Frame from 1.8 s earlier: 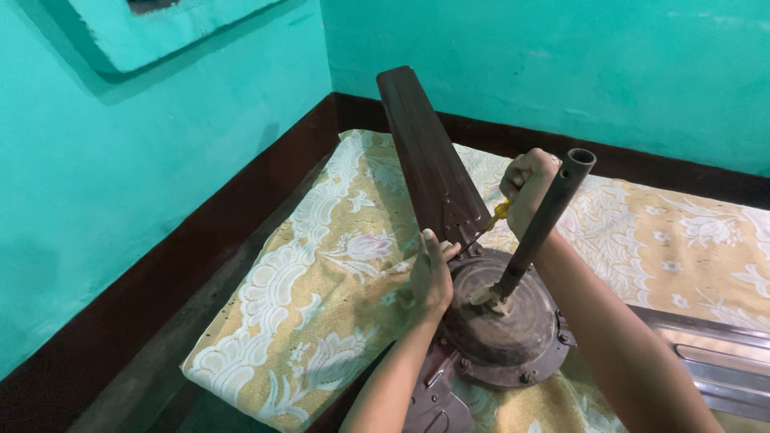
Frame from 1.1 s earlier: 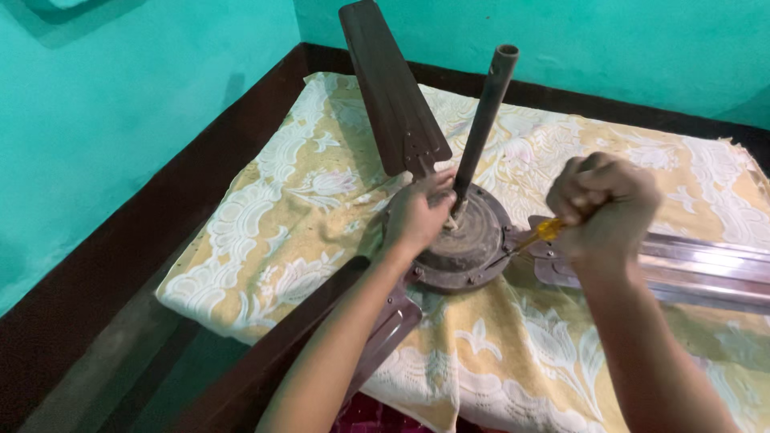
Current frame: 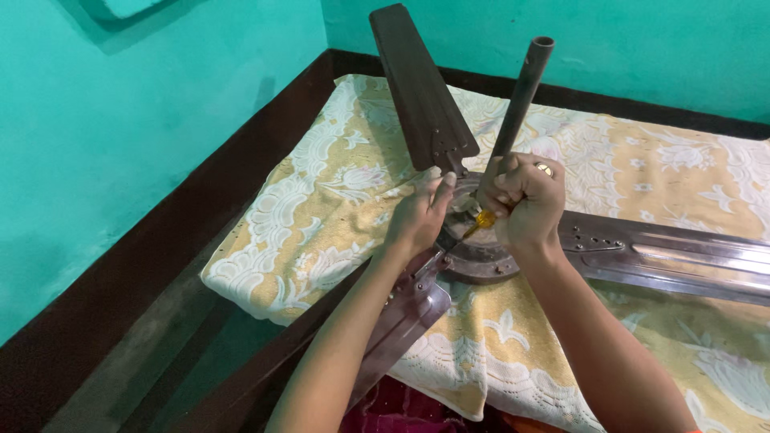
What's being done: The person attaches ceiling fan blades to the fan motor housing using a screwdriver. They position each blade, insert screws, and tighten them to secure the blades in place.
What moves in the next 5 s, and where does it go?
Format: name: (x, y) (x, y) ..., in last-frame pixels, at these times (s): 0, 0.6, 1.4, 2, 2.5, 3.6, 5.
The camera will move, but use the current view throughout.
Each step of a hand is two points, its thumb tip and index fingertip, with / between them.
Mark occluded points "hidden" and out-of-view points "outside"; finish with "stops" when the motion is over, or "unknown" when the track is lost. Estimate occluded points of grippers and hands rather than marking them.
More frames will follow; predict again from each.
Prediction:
yellow-handled screwdriver: (484, 220) (464, 215) (459, 215) (460, 217) (442, 225) (451, 203) (447, 200)
left hand: (451, 179)/(449, 179) (469, 172)/(453, 128) (473, 193)/(466, 191) (464, 189)/(468, 178) (462, 213)/(466, 202) (427, 188)/(431, 166) (440, 202)/(457, 168)
right hand: (510, 180)/(527, 195) (481, 175)/(498, 183) (477, 186)/(490, 191) (486, 185)/(499, 191) (437, 190)/(440, 174) (470, 155)/(482, 174) (469, 147)/(472, 164)

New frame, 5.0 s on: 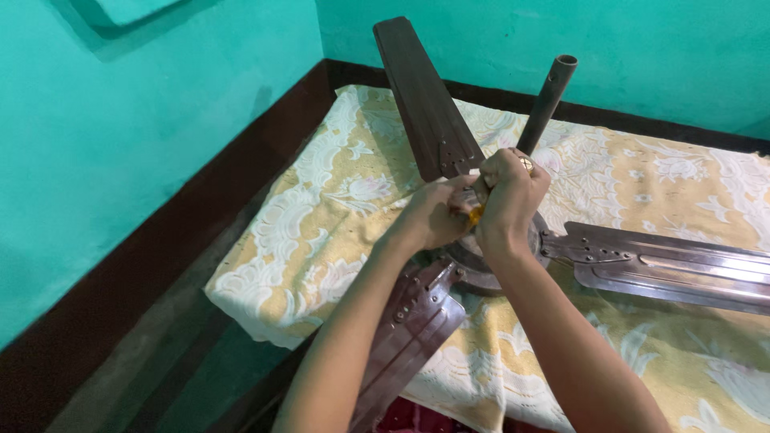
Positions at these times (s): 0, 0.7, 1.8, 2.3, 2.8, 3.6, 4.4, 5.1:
yellow-handled screwdriver: (474, 216) (476, 214) (469, 197) (472, 203) (581, 215) (614, 205) hidden hidden
left hand: (462, 217)/(477, 183) (457, 216)/(473, 182) (471, 228)/(465, 221) (476, 241)/(467, 224) (521, 257)/(523, 212) (559, 277)/(550, 244) (520, 223)/(501, 210) (485, 180)/(469, 154)
right hand: (495, 164)/(500, 181) (495, 162)/(500, 179) (468, 147)/(471, 171) (490, 129)/(497, 172) (619, 176)/(628, 211) (642, 211)/(636, 212) (538, 222)/(536, 190) (540, 191)/(539, 148)

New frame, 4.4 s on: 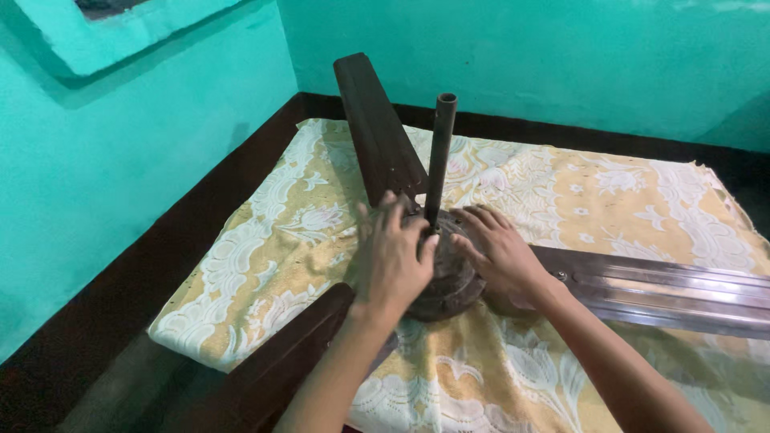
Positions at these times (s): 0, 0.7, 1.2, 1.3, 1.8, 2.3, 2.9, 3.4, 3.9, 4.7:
left hand: (435, 243)/(422, 231) (409, 203)/(396, 178) (415, 231)/(396, 200) (422, 219)/(398, 181) (421, 267)/(398, 224) (366, 144)/(380, 128) (384, 149)/(375, 129) (400, 220)/(385, 193) (409, 214)/(395, 191) (407, 216)/(393, 194)
right hand: (456, 241)/(459, 211) (457, 212)/(456, 171) (453, 246)/(451, 208) (456, 219)/(459, 179) (442, 264)/(443, 222) (575, 151)/(520, 122) (486, 162)/(493, 134) (448, 226)/(448, 198) (446, 225)/(446, 202) (449, 224)/(454, 198)

